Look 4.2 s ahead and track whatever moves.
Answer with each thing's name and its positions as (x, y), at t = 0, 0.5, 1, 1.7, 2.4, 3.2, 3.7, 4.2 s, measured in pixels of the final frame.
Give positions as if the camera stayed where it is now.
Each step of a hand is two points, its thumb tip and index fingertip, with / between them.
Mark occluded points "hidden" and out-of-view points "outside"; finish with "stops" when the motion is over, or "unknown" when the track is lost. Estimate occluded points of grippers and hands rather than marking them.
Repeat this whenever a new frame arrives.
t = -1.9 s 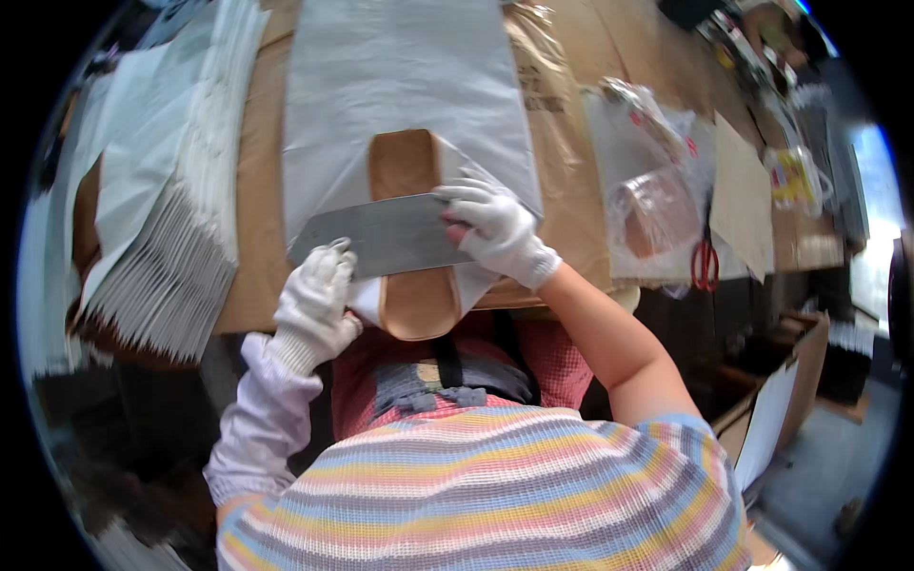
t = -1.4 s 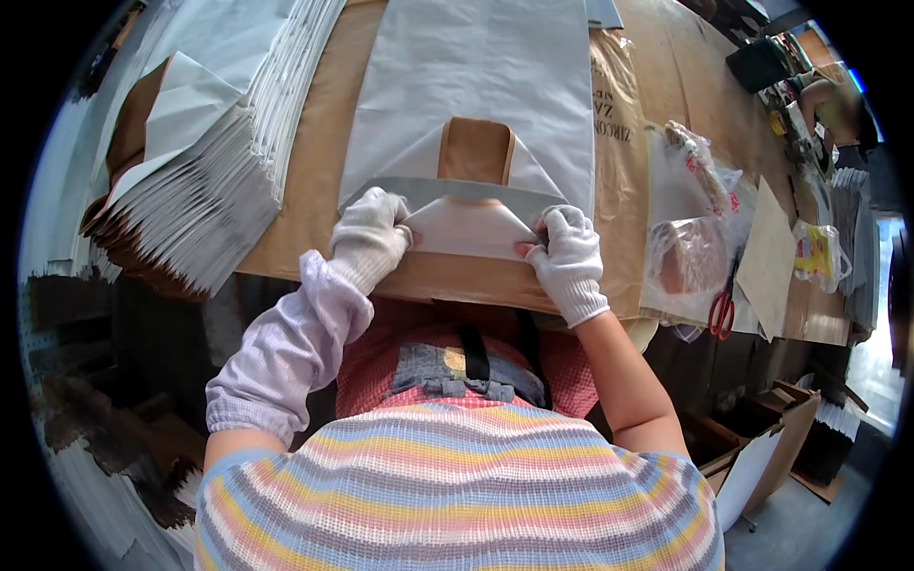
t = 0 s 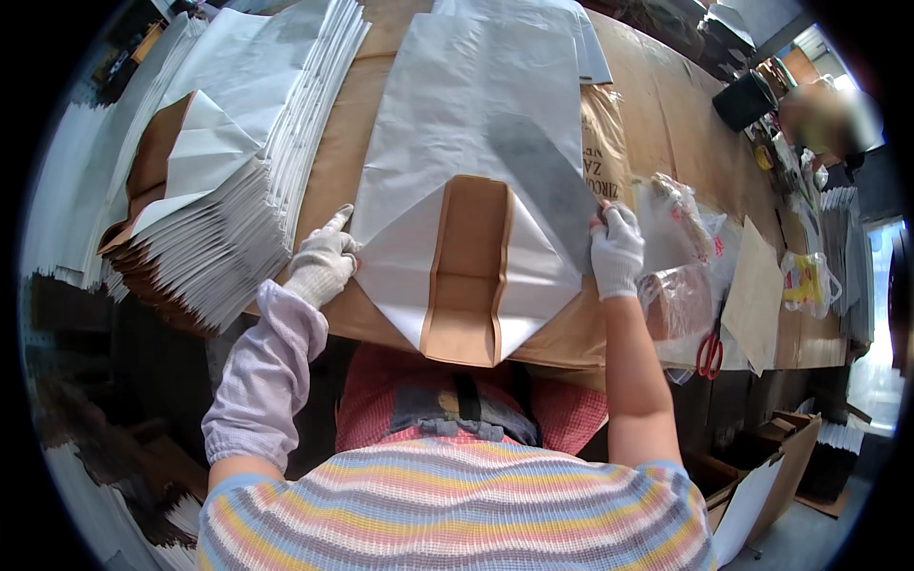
flat gray metal plate: (546, 186) (554, 192) (554, 192) (554, 192) (554, 192) (554, 192) (588, 233) (645, 253)
white paper sack with brown lining: (474, 164) (261, 88) (231, 89) stops
white paper sack with brown lining: hidden (498, 15) (498, 15) (498, 15) (470, 1) (479, 157) (467, 174) (456, 167)
left hand: (346, 265)/(346, 257) (132, 115)/(140, 102) (101, 243)/(95, 238) (396, 191)/(385, 150) (399, 190)/(388, 146) (383, 210)/(357, 207) (330, 263)/(334, 252) (319, 245)/(339, 254)
right hand: (587, 221)/(600, 203) (395, 147)/(389, 116) (394, 224)/(398, 189) (545, 86)/(541, 59) (552, 57)/(546, 54) (556, 263)/(589, 258) (575, 252)/(597, 237) (668, 278)/(672, 275)

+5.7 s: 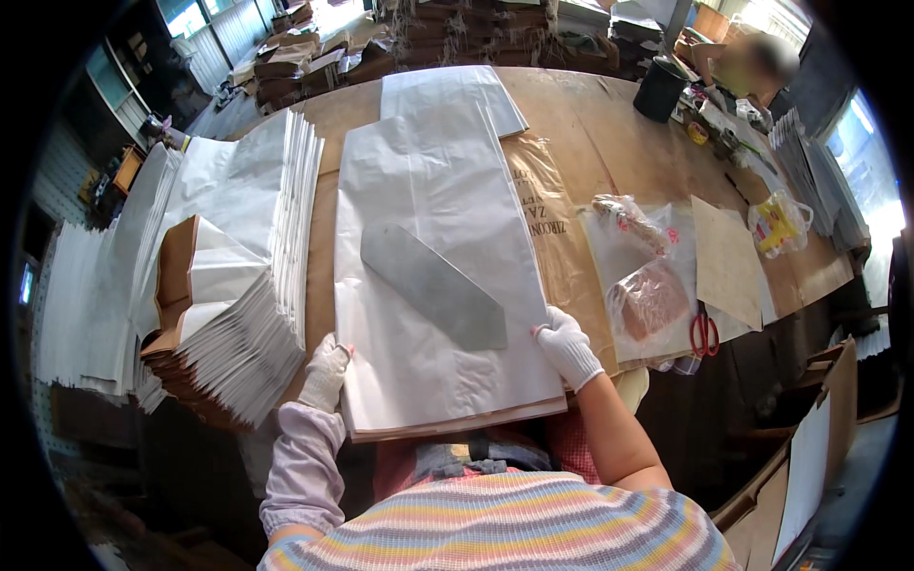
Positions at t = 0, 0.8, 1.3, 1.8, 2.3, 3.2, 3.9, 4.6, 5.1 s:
flat gray metal plate: (434, 285) (434, 285) (434, 285) (434, 285) (457, 286) (454, 242) stops
white paper sack with brown lining: (436, 257) (464, 264) (466, 273) (467, 276) (465, 262) (467, 269) (462, 268) (456, 245) (457, 246)
left hand: (354, 340)/(356, 331) (381, 358)/(353, 319) (382, 355)/(384, 314) (383, 359)/(389, 324) (381, 361)/(388, 327) (376, 357)/(387, 326) (377, 370)/(381, 364) (373, 338)/(366, 350) (369, 331)/(363, 345)
right hand: (532, 327)/(536, 318) (567, 360)/(581, 327) (578, 357)/(579, 352) (568, 341)/(569, 343) (496, 346)/(480, 316) (570, 332)/(574, 310) (565, 346)/(566, 344) (566, 323)/(572, 321) (563, 321)/(567, 299)

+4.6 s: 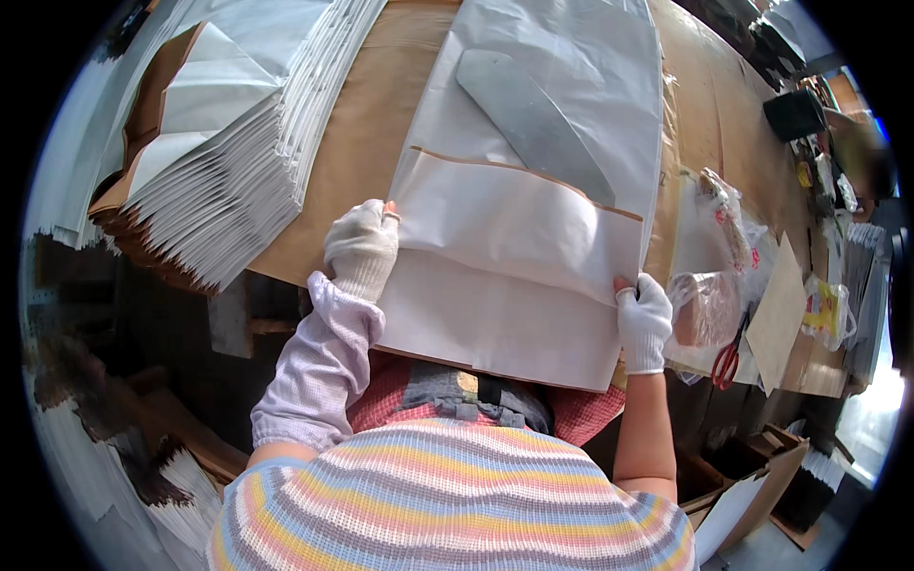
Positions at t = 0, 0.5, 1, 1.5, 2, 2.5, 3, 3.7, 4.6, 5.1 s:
white paper sack with brown lining: (540, 136) (540, 138) (536, 135) (534, 140) (548, 142) (555, 153) (570, 162) (557, 182) (532, 180) (548, 176)
left hand: (393, 208)/(378, 219) (390, 198)/(377, 211) (518, 260)/(529, 196) (477, 257)/(516, 209) (448, 234)/(459, 159) (456, 278)/(481, 193) (470, 175)/(464, 167) (548, 338)/(588, 309) (533, 222)/(531, 174) (545, 260)/(569, 221)
right hand: (619, 281)/(625, 282) (617, 278)/(635, 258) (532, 257)/(557, 210) (492, 246)/(508, 197) (591, 277)/(620, 235) (544, 340)/(575, 297) (488, 352)/(485, 335) (669, 317)/(624, 263) (558, 296)/(586, 255) (495, 398)/(488, 363)

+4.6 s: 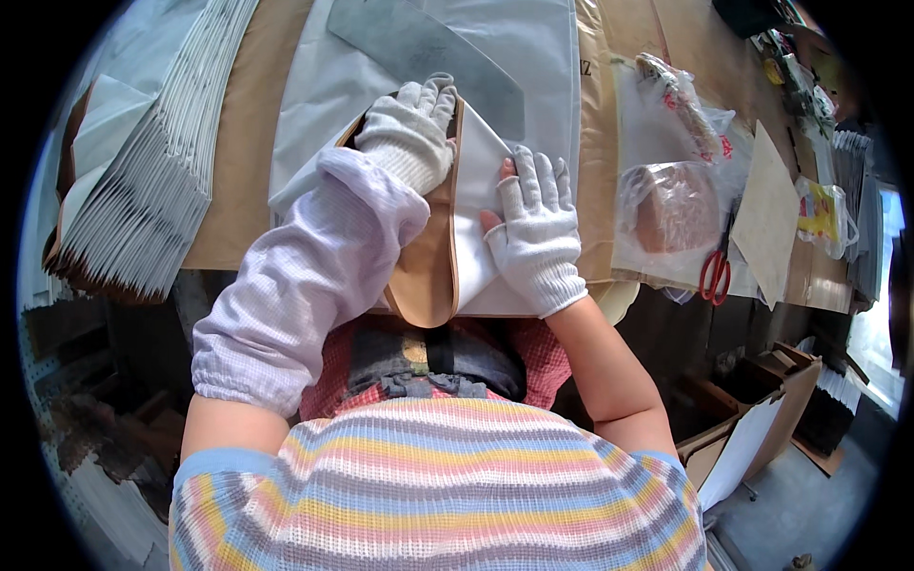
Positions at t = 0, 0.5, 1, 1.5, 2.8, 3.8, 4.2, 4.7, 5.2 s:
flat gray metal plate: (428, 56) (428, 56) (428, 56) (428, 56) (428, 56) (428, 56) (417, 41) (461, 35) (423, 204)
white paper sack with brown lining: (431, 100) (444, 89) (438, 86) (409, 85) (416, 89) (417, 91) (410, 87) stops
left hand: (446, 144)/(436, 96) (469, 182)/(491, 136) (435, 252)/(455, 190) (250, 188)/(302, 166) (352, 224)/(328, 156) (353, 225)/(335, 159) (359, 224)/(339, 162) (404, 194)/(388, 124) (337, 253)/(303, 198)
right hand: (490, 219)/(510, 166) (436, 344)/(417, 305) (478, 230)/(499, 169) (394, 247)/(374, 221) (394, 127)/(395, 103) (381, 104)/(382, 104) (411, 81)/(429, 72) (508, 31)/(513, 21) (497, 176)/(494, 167)

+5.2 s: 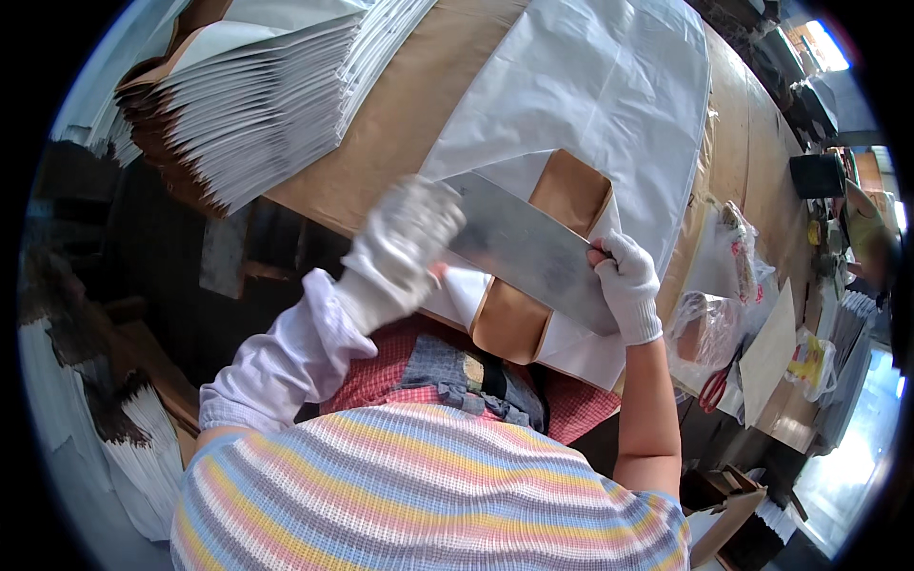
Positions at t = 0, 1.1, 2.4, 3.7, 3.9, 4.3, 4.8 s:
flat gray metal plate: (526, 251) (535, 258) (525, 244) (651, 201) (650, 185) stops
white paper sack with brown lining: (574, 150) (605, 180) (593, 154) (578, 117) (534, 22) outside outside
white paper sack with brown lining: (586, 364) (586, 364) (586, 364) (586, 364) (586, 364) (586, 364) (567, 165)
left hand: (437, 262)/(436, 198) (426, 275)/(463, 236) (477, 254)/(522, 222) (402, 154)/(412, 150) outside (128, 78)/(129, 73) (420, 190)/(428, 124)
right hand: (598, 256)/(599, 249) (522, 289)/(547, 238) (558, 295)/(572, 253) (609, 298)/(613, 283) (580, 217)/(579, 206) (336, 35)/(327, 14) (619, 296)/(650, 284)

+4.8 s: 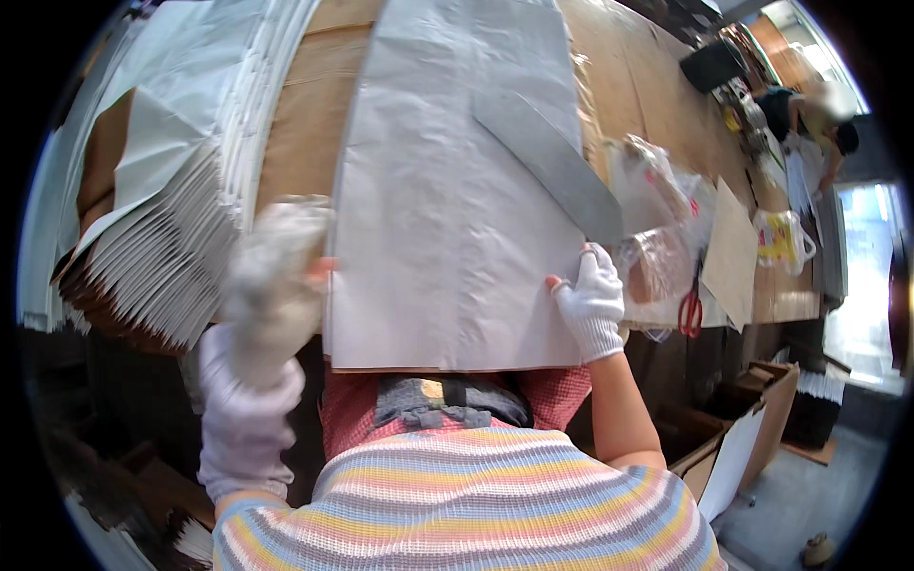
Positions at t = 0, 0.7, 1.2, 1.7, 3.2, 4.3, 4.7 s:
white paper sack with brown lining: (460, 178) (489, 183) (469, 150) (452, 138) (480, 155) (496, 157) (541, 179)
left hand: (320, 278)/(301, 223) (311, 252)/(340, 224) (340, 243)/(332, 253) (339, 239)/(329, 245) (384, 242)/(373, 179) (420, 288)/(422, 210) (411, 173)/(437, 127)
right hand: (556, 275)/(581, 251) (562, 287)/(565, 286) (568, 264)/(570, 265) (571, 252)/(578, 251) (528, 251)/(543, 207) (490, 319)/(510, 266) (469, 360)/(472, 331)

